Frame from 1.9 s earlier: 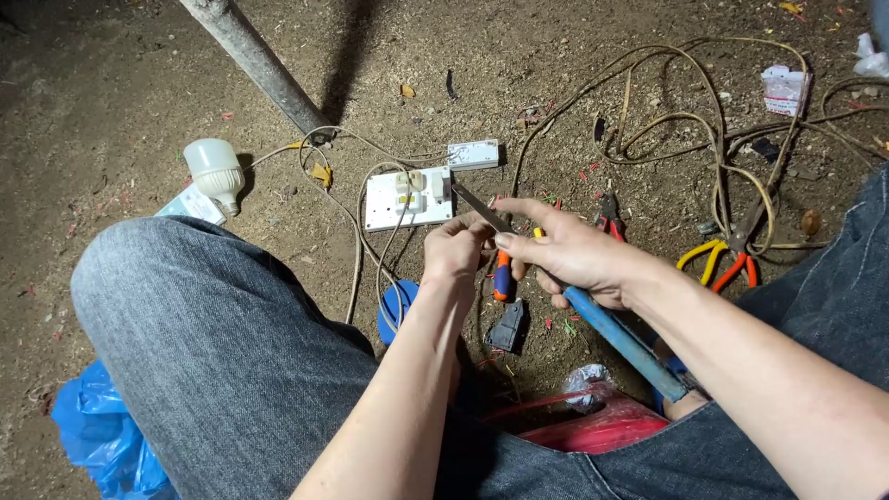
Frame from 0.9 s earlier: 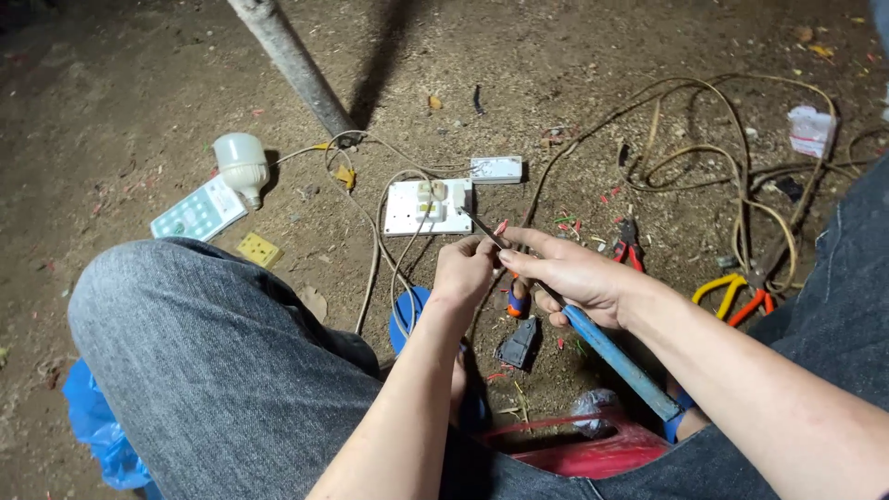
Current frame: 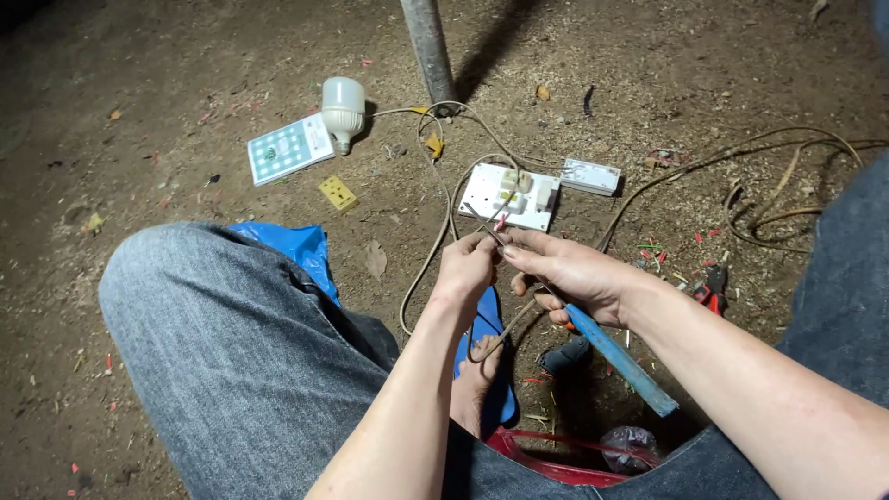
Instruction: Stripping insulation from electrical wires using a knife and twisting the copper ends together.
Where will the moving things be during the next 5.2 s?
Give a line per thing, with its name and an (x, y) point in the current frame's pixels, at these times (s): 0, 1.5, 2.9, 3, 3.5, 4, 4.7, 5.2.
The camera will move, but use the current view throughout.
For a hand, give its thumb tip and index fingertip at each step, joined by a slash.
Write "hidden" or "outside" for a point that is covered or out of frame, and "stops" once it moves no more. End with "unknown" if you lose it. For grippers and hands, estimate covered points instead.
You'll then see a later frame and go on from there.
beige electrical cable: (525, 308) (517, 296) (465, 364) (462, 373) (521, 301) (516, 302) (523, 322) (517, 304)
left hand: (483, 241)/(497, 243) (502, 247)/(514, 245) (482, 221)/(498, 217) (487, 223)/(500, 224) (495, 224)/(501, 224) (496, 225)/(501, 220) (498, 231)/(506, 230) (498, 231)/(500, 229)
right hand: (506, 244)/(512, 233) (512, 245)/(532, 231) (505, 246)/(515, 202) (503, 244)/(517, 200) (508, 237)/(523, 196) (511, 223)/(517, 200) (511, 231)/(512, 216) (508, 229)/(511, 213)

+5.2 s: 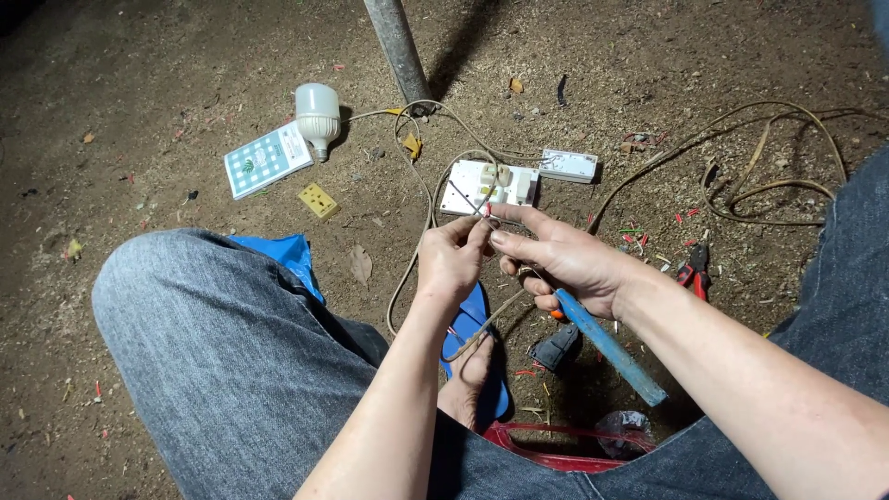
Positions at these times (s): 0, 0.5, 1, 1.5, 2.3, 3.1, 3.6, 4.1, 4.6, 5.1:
knife with blue handle: (558, 290) (555, 292) (564, 280) (561, 282) (571, 283) (574, 283) (578, 287) (581, 284) (585, 284) (592, 294)
beige electrical cable: (508, 301) (502, 285) (496, 293) (493, 295) (496, 309) (510, 323) (515, 323) stops
left hand: (485, 229)/(487, 227) (479, 229)/(483, 221) (482, 222)/(484, 221) (482, 222)/(483, 219) (484, 221)/(491, 221) (483, 204)/(489, 205) (480, 206)/(482, 204) (491, 204)/(491, 204) (507, 199)/(504, 211) (508, 209)/(507, 216)
right hand: (494, 226)/(497, 210) (492, 231)/(497, 214) (511, 207)/(498, 199) (510, 215)/(493, 208) (521, 186)/(514, 216) (526, 185)/(540, 221) (525, 182)/(544, 222) (529, 190)/(543, 226) (536, 198)/(530, 221) (546, 195)/(549, 227)

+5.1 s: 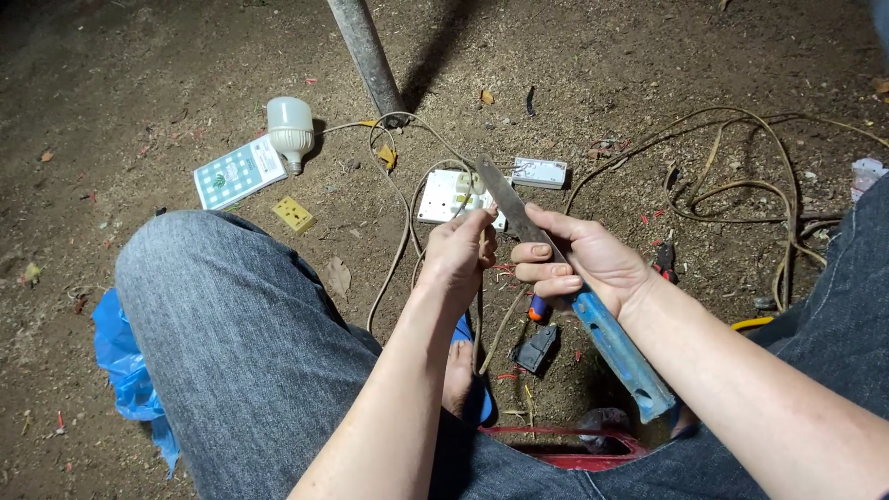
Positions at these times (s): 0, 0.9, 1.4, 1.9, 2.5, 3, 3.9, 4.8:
knife with blue handle: (576, 289) (571, 269) (571, 276) (573, 282) (535, 242) (540, 221) (569, 265) (578, 280)
beige electrical cable: (506, 319) (507, 315) (504, 307) (513, 303) (510, 309) (505, 314) (505, 307) (509, 303)
left hand: (493, 212)/(491, 219) (500, 215)/(494, 226) (518, 241)/(514, 255) (527, 266)/(527, 266) (527, 260)/(526, 265) (526, 244)/(525, 245) (523, 228)/(522, 226) (521, 232)/(523, 223)
right hand: (530, 196)/(534, 227) (525, 222)/(545, 191) (527, 235)/(545, 201) (539, 262)/(559, 207) (542, 270)/(537, 185) (541, 249)/(537, 185) (535, 232)/(560, 193) (540, 232)/(546, 178)

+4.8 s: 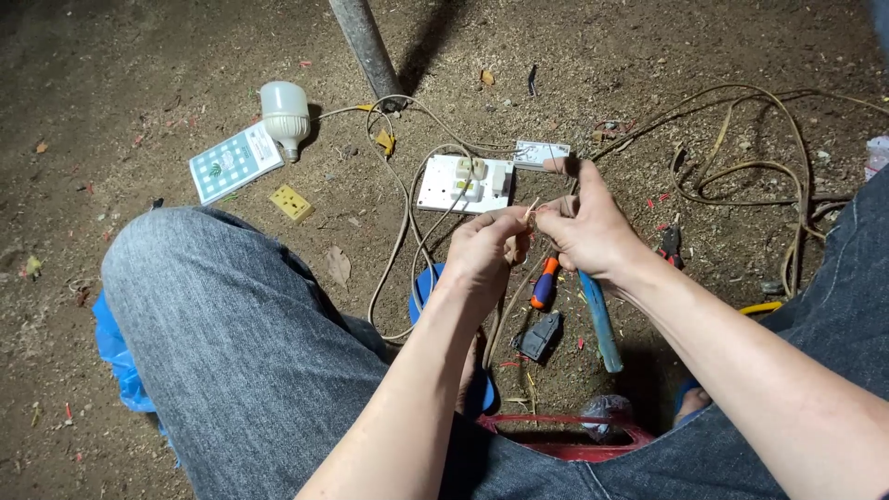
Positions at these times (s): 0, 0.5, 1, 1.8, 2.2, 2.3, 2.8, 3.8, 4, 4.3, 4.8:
knife with blue handle: (585, 271) (579, 254) (588, 255) (576, 254) (579, 270) (582, 271) (582, 264) (574, 266) stops
left hand: (526, 221)/(528, 212) (524, 215)/(522, 204) (520, 217)/(517, 208) (522, 221)/(518, 213) (518, 223)/(519, 190) (516, 225)/(513, 182) (511, 226)/(498, 187) (505, 230)/(484, 205) (510, 223)/(472, 210) (507, 220)/(477, 212) (508, 213)/(483, 205)
right hand: (545, 222)/(552, 165) (537, 213)/(559, 167) (546, 202)/(564, 174) (539, 219)/(564, 182) (536, 228)/(556, 183) (543, 228)/(552, 179) (542, 228)/(548, 178) (534, 235)/(539, 184) (532, 229)/(551, 185) stops

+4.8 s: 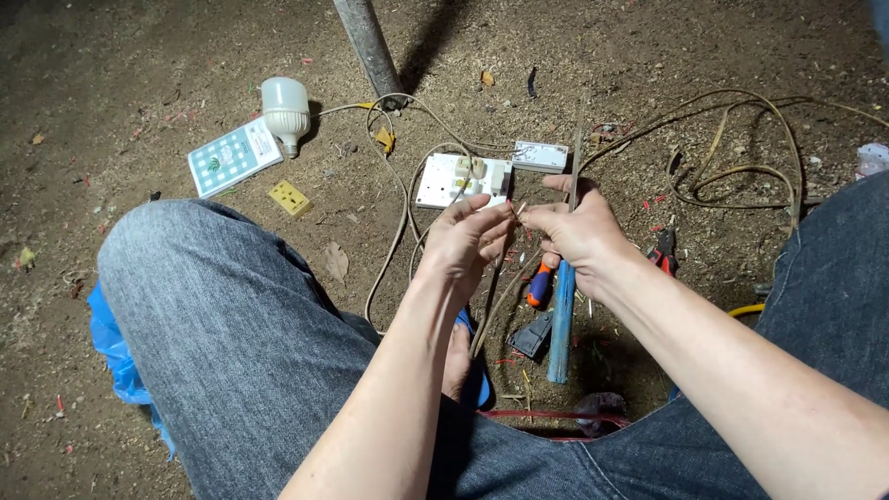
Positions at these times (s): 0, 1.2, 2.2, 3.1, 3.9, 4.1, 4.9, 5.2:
knife with blue handle: (568, 257) (569, 258) (570, 252) (561, 275) (556, 281) (555, 280) (576, 287) (544, 240)
beige electrical cable: (508, 292) (508, 289) (508, 285) (498, 221) (501, 227) stops
left hand: (508, 208)/(483, 200) (512, 218)/(479, 198) (503, 216)/(490, 207) (493, 216)/(498, 216) (493, 219)/(495, 228) (496, 226)/(496, 230) (496, 221)/(499, 229) (501, 224)/(507, 229)
right hand: (528, 223)/(548, 186) (530, 225)/(547, 187) (534, 221)/(552, 188) (509, 194)/(533, 178) (500, 215)/(516, 179) (502, 211)/(521, 184) (512, 226)/(513, 198) (508, 234)/(506, 202)

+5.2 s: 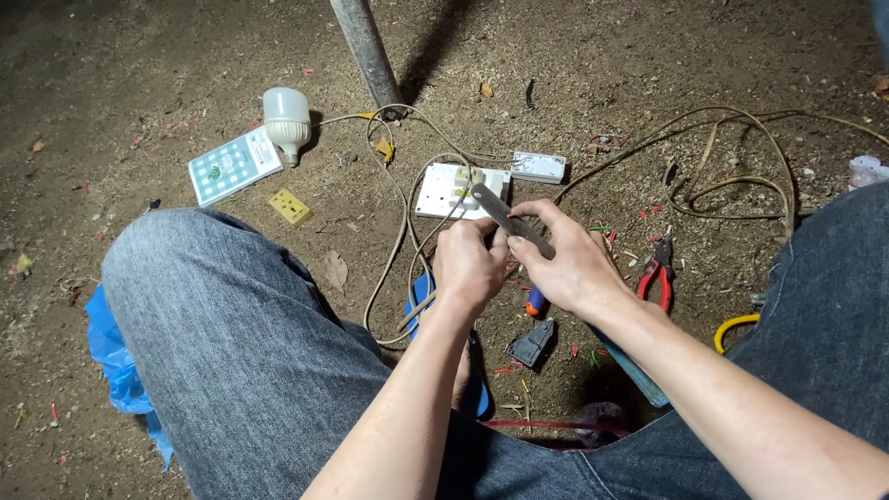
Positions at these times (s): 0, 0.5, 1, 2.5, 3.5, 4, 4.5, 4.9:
knife with blue handle: (545, 250) (658, 240) (617, 263) (578, 293) (598, 275) (593, 278) (587, 283) (585, 283)
beige electrical cable: (503, 242) (499, 220) (492, 283) (493, 314) (492, 297) stops
left hand: (502, 234)/(508, 238) (496, 221)/(502, 221) (498, 216)/(512, 222) (481, 196)/(492, 209) (498, 217)/(508, 232) (500, 215)/(512, 233) (493, 221)/(502, 237) (495, 223)/(500, 242)
right hand: (509, 244)/(506, 212) (646, 179)/(680, 164) (578, 170)/(551, 186) (537, 196)/(527, 227) (537, 198)/(527, 212) (531, 215)/(513, 209) (518, 222)/(507, 212) (515, 222)/(512, 213)

